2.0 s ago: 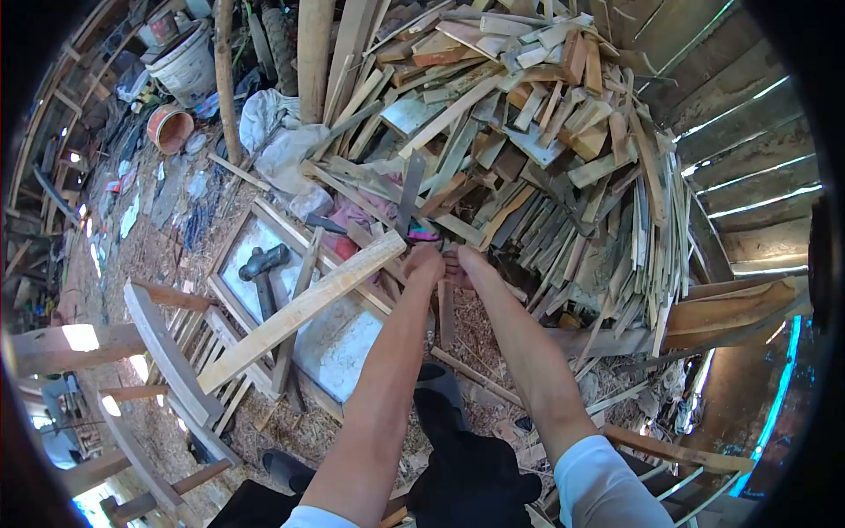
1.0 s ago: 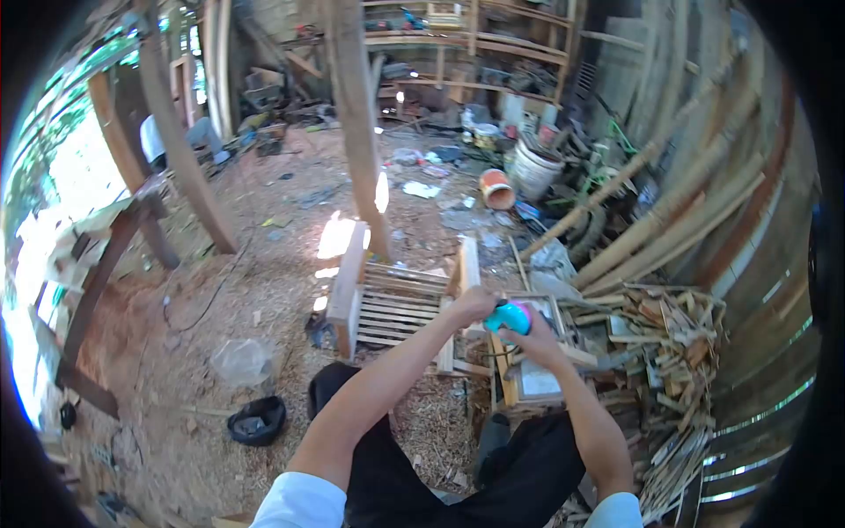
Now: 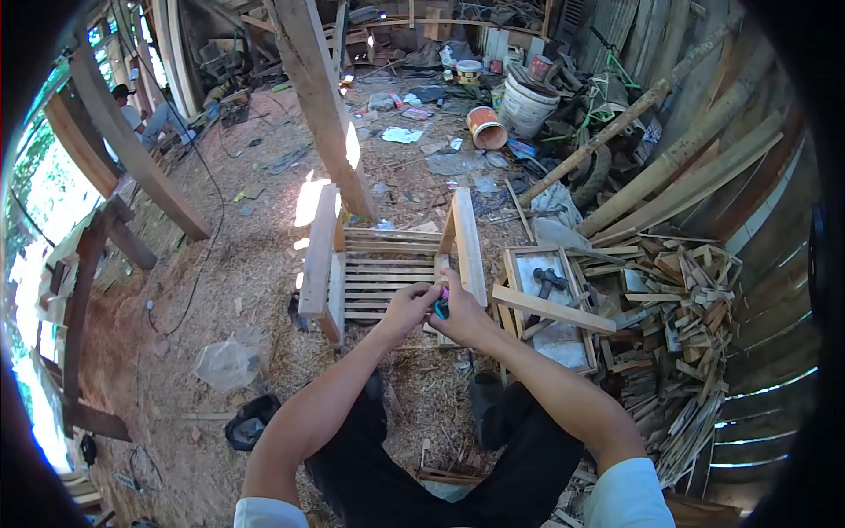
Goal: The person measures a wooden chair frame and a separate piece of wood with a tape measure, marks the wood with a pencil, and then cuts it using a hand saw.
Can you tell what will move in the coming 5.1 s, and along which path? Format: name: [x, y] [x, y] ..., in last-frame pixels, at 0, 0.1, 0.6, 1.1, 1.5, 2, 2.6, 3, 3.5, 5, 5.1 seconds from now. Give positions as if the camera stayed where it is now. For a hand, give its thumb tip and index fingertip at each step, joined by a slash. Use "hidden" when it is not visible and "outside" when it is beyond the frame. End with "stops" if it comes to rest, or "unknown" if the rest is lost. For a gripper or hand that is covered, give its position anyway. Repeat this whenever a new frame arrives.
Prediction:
teal and pink tape measure: [441, 304] [440, 302] [455, 350] [477, 322] [483, 314] [491, 331] [490, 342] [496, 333] [489, 347] [486, 355] [487, 355]
left hand: [438, 289]/[444, 292] [440, 287]/[443, 292] [408, 258]/[407, 262] [456, 229]/[450, 231] [472, 250]/[465, 249] [474, 257]/[467, 259] [475, 253]/[467, 254] [476, 250]/[468, 250] [475, 258]/[466, 257] stops
right hand: [431, 315]/[444, 268] [431, 316]/[445, 272] [437, 329]/[442, 316] [463, 291]/[466, 297] [473, 288]/[474, 295] [478, 306]/[481, 316] [480, 314]/[479, 322] [484, 304]/[482, 314] [477, 318]/[482, 327] [470, 331]/[484, 328] [470, 330]/[485, 326]

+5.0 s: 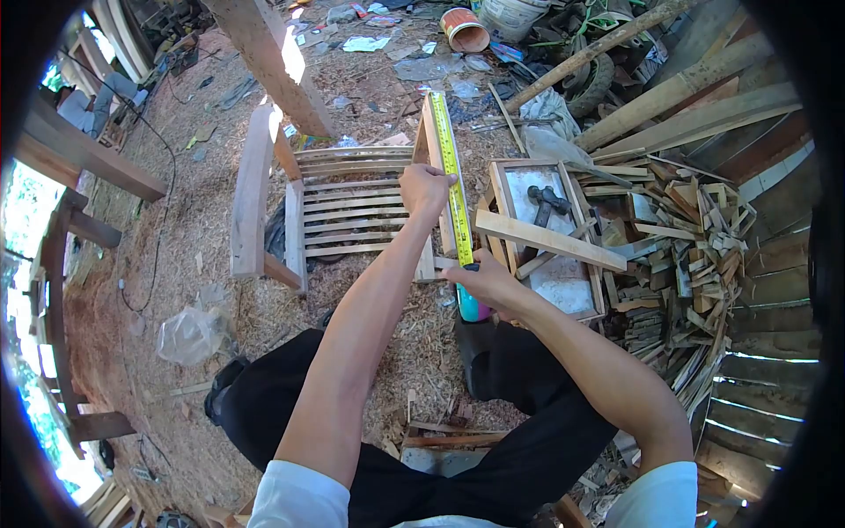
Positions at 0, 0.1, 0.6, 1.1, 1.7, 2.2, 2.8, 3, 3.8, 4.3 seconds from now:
teal and pink tape measure: [471, 304] [472, 303] [466, 305] [450, 293] [305, 322] [254, 313] [251, 306] [253, 303] [247, 337] [247, 342]
right hand: [447, 276]/[467, 267] [446, 275]/[468, 264] [440, 281]/[472, 257] [427, 265]/[452, 251] [274, 290]/[280, 301] [220, 276]/[233, 286] [223, 271]/[229, 281] [229, 269]/[233, 278] [229, 303]/[255, 289] [230, 312]/[259, 297]

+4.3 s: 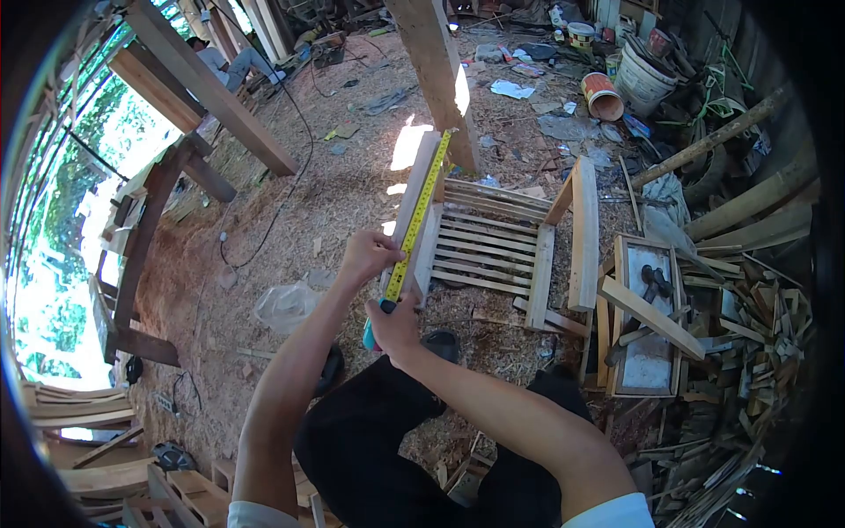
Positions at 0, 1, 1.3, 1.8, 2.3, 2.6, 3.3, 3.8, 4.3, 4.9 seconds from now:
teal and pink tape measure: [374, 333] [372, 332] [368, 336] [371, 323] [375, 308] [371, 332] [362, 342] [366, 335] [468, 353] [541, 353]
left hand: [401, 258]/[393, 253] [402, 257]/[393, 252] [398, 259]/[392, 251] [394, 244]/[388, 243] [395, 231]/[391, 232] [399, 249]/[392, 247] [393, 253]/[384, 251] [392, 250]/[386, 248] [461, 266]/[451, 264] [534, 317]/[529, 317]
right hand: [370, 301]/[398, 297] [367, 300]/[390, 297] [365, 304]/[387, 303] [368, 286]/[389, 290] [371, 266]/[385, 281] [362, 297]/[382, 303] [356, 313]/[389, 309] [363, 300]/[386, 291] [458, 319]/[468, 317] [537, 329]/[536, 337]

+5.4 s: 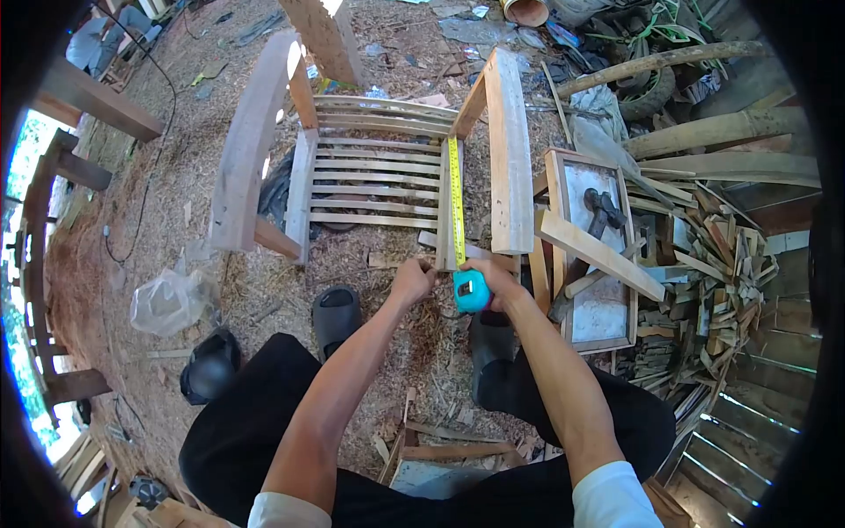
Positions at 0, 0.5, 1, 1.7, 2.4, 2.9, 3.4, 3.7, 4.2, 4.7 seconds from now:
teal and pink tape measure: [471, 290] [461, 293] [458, 295] [321, 283] [299, 291] [320, 299] [456, 385] [449, 346] [434, 346] [418, 347]
long pale wooden plank: [602, 256] [602, 256] [602, 256] [602, 256] [602, 256] [602, 256] [602, 256] [602, 256] [602, 256] [635, 258]
left hand: [436, 271]/[432, 274] [438, 275]/[442, 277] [437, 274]/[441, 276] [298, 270]/[307, 262] [288, 276]/[297, 261] [308, 258]/[319, 265] [387, 278]/[395, 291] [445, 317]/[432, 303] [471, 305]/[464, 295] [607, 220]/[598, 223]
right hand: [462, 265]/[459, 273] [457, 271]/[455, 279] [456, 276]/[454, 282] [317, 254]/[322, 264] [298, 261]/[304, 271] [319, 266]/[320, 278] [449, 329]/[443, 341] [465, 302]/[436, 315] [580, 293]/[568, 287] [622, 268]/[629, 232]

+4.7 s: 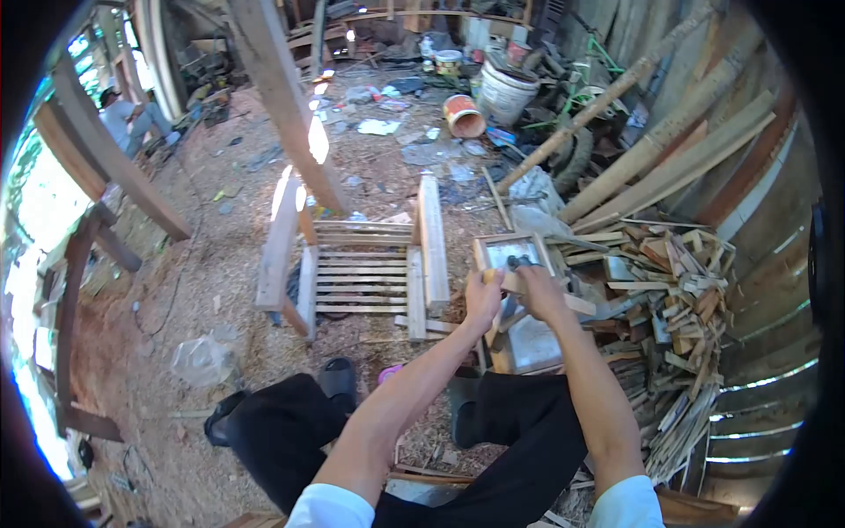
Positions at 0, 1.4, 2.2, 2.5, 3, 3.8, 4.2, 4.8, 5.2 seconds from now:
teal and pink tape measure: [391, 375] [391, 375] [391, 375] [387, 375] [392, 379] [333, 332] [377, 316] [355, 319] [364, 316]
long pale wooden plank: [544, 292] [504, 279] [517, 299] [489, 296] stops
left hand: [497, 268]/[497, 273] [442, 263]/[413, 250] [430, 300]/[424, 298] [397, 357]/[382, 349] [398, 375]/[389, 379] [324, 310]/[327, 312] [289, 280]/[292, 282] [299, 292]/[304, 298] [301, 288]/[305, 293]
right hand: [523, 298]/[522, 273] [506, 303]/[515, 282] [499, 317]/[508, 307] [425, 370]/[433, 370] [383, 395]/[399, 365] [315, 328]/[327, 310] [359, 313]/[363, 301] [341, 315]/[350, 316] [344, 311]/[353, 310]

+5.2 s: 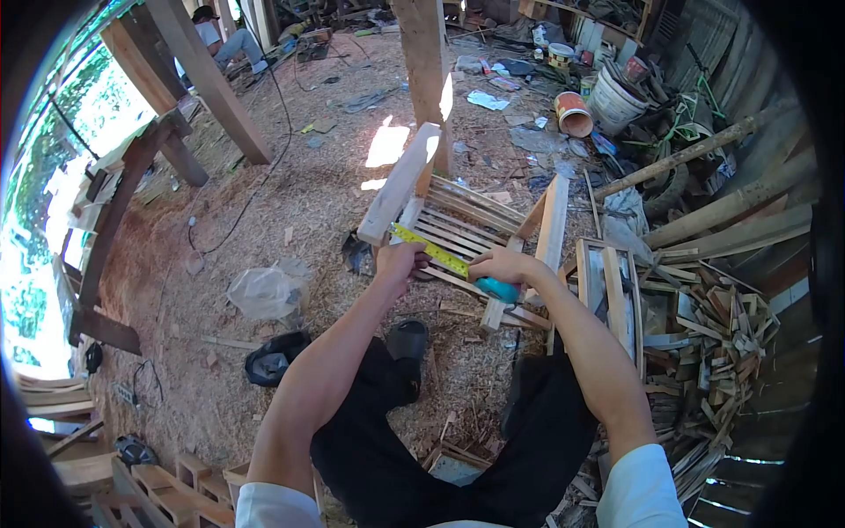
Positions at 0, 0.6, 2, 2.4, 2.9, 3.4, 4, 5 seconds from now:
teal and pink tape measure: [498, 288] [503, 291] [543, 291] [584, 298] [586, 305] stops
right hand: [469, 278]/[471, 277] [478, 281]/[474, 280] [519, 283]/[512, 284] [561, 290]/[559, 293] [561, 299]/[556, 300] [559, 299]/[558, 299] [561, 300]/[552, 293] [559, 307]/[561, 288]

